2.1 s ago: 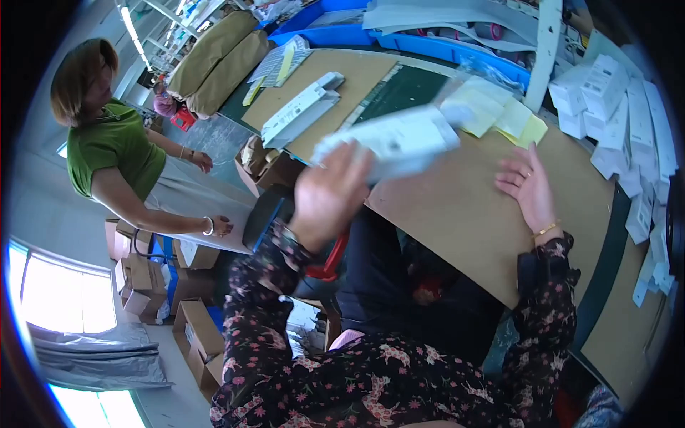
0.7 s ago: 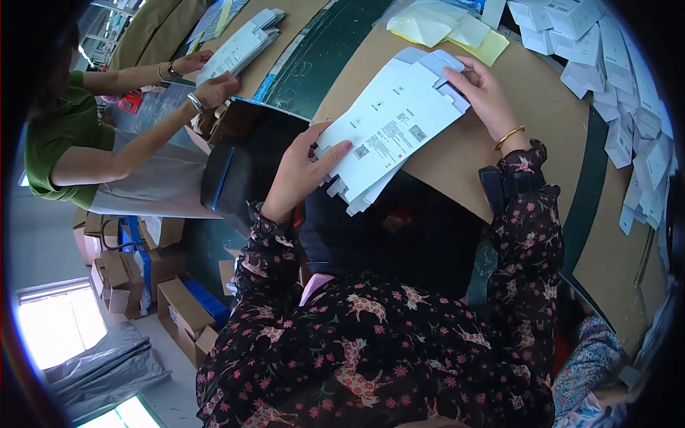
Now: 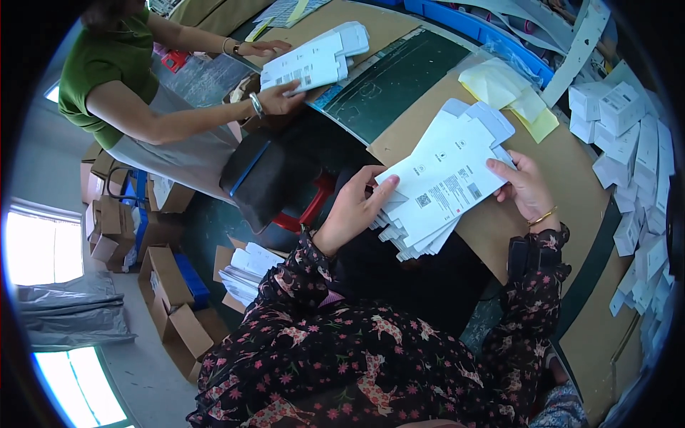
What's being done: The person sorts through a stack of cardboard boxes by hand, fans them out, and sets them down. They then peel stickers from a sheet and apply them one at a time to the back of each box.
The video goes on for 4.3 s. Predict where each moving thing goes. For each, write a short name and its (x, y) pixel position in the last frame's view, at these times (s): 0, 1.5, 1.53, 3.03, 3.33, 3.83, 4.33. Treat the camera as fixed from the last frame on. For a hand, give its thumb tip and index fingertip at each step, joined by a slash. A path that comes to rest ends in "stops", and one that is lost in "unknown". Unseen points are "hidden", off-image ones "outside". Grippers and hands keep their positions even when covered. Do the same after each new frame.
stack of flat white cardboard boxes: (444, 177) (448, 189) (445, 189) (431, 167) (455, 164) (448, 163) (451, 160)
left hand: (395, 182)/(386, 176) (407, 192)/(398, 192) (409, 194)/(398, 192) (384, 177)/(371, 170) (394, 179)/(381, 171) (420, 180)/(403, 171) (421, 179)/(402, 167)
right hand: (490, 159)/(487, 163) (490, 163)/(486, 168) (487, 165)/(483, 169) (543, 153)/(528, 144) (522, 154)/(510, 145) (483, 165)/(475, 160) (486, 166)/(479, 149)

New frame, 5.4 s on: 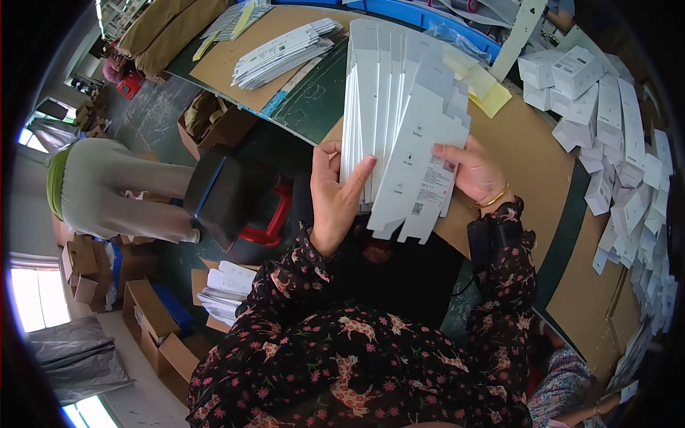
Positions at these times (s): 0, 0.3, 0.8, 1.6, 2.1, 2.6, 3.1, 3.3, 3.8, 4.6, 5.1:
stack of flat white cardboard boxes: (404, 128) (398, 133) (392, 121) (394, 124) (432, 115) (413, 126) (403, 129) (387, 126) (419, 123) (389, 117) (398, 116)
left hand: (362, 156)/(344, 148) (348, 157)/(336, 152) (323, 147)/(312, 141) (336, 147)/(328, 146) (297, 146)/(295, 144) (368, 150)/(366, 140) (371, 157)/(368, 141) (351, 149)/(342, 133) (314, 144)/(304, 129) (316, 141)/(307, 129) (337, 141)/(337, 130)
right hand: (443, 141)/(432, 119) (443, 141)/(432, 120) (463, 129)/(454, 112) (449, 141)/(442, 113) (484, 126)/(474, 111) (453, 143)/(447, 113) (452, 143)/(446, 113) (453, 141)/(445, 112) (476, 131)/(466, 115) (473, 138)/(461, 119) (476, 138)/(468, 126)

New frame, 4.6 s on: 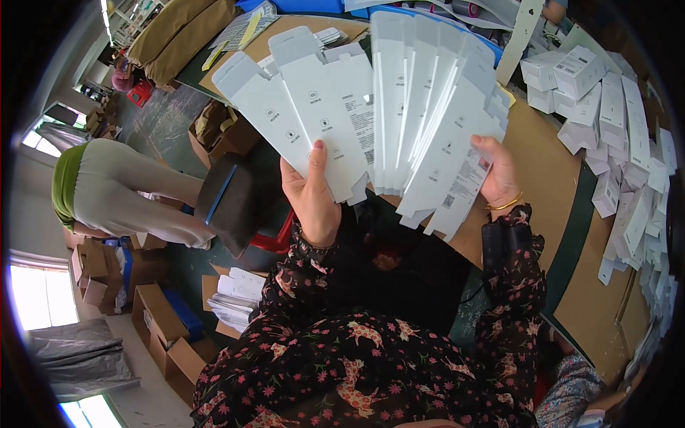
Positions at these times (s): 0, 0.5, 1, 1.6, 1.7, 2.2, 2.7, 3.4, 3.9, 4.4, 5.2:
stack of flat white cardboard boxes: (391, 120) (400, 119) (446, 123) (464, 99) (469, 105) (443, 169) (435, 170) (435, 170) (434, 171) (448, 174) (443, 173)
left hand: (318, 145)/(310, 134) (340, 145)/(340, 134) (452, 164)/(410, 113) (449, 165)/(406, 104) (450, 170)/(407, 108) (422, 172)/(403, 147) (334, 100)/(283, 82) (388, 150)/(387, 136) (415, 174)/(409, 145) (404, 160)/(403, 123) (306, 62)/(277, 60)
right hand: (476, 138)/(464, 120) (480, 140)/(472, 127) (486, 143)/(483, 117) (468, 156)/(473, 134) (475, 153)/(474, 139) (468, 154)/(470, 191) (509, 126)/(499, 139) (500, 131)/(497, 151) (469, 157)/(470, 168) (500, 130)/(493, 165) (500, 136)/(495, 146)

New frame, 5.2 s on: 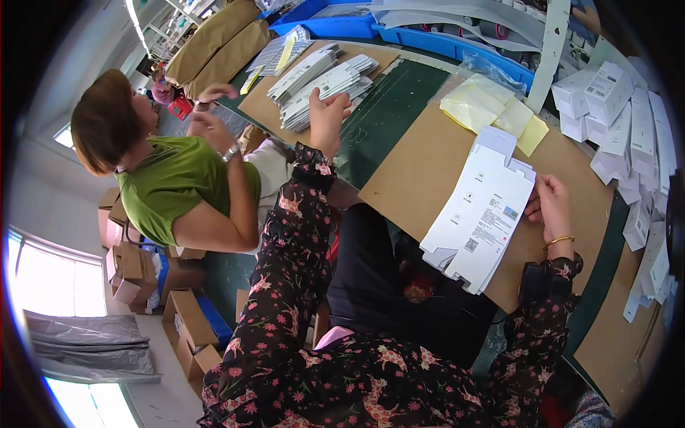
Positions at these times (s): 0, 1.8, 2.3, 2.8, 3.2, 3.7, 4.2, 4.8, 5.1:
left hand: (347, 95)/(317, 91) (364, 118)/(343, 114) stops

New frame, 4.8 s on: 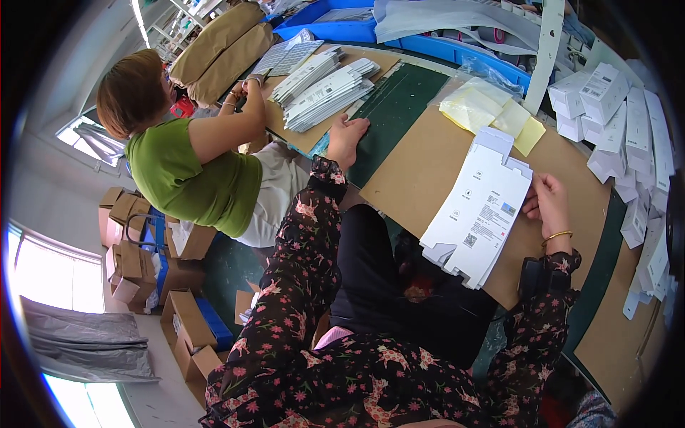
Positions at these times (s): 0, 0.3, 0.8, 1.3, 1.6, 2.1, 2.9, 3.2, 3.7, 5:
yellow barcode sticker sheet: hidden hidden hidden hidden hidden (334, 125) (399, 49) (399, 69) (408, 81) (357, 71)
yellow barcode sticker sheet: hidden hidden hidden hidden hidden (337, 125) (416, 55) (407, 67) (413, 79) (411, 84)
left hand: (366, 120)/(348, 115) (365, 119)/(348, 115) (365, 119)/(348, 115) (366, 119)/(348, 114) (352, 111)/(337, 110) (332, 112)/(344, 101) (417, 50)/(420, 49) (411, 63)/(410, 62) (413, 78)/(409, 79) (338, 63)/(347, 62)

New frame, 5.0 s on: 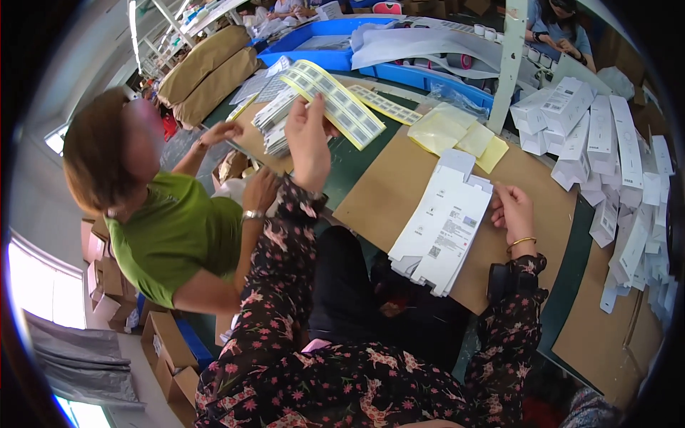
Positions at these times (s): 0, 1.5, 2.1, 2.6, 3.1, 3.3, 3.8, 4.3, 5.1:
yellow barcode sticker sheet: (333, 103) (368, 216) (387, 238) (381, 244) (376, 245) (375, 246) (382, 241) (393, 271) (395, 274)
left hand: (317, 95)/(325, 94) (352, 219)/(360, 213) (388, 240)/(391, 232) (383, 243)/(389, 238) (384, 246)/(392, 240) (386, 247)/(394, 242) (398, 259)/(405, 262) (396, 255)/(392, 252) (407, 252)/(406, 229)
right hand: (499, 184)/(496, 194) (420, 264)/(434, 237) (424, 261)/(435, 248) (420, 263)/(425, 248) (424, 261)/(429, 255) (424, 261)/(427, 256) (432, 260)/(437, 256) (428, 267)/(429, 263) (478, 238)/(478, 233)

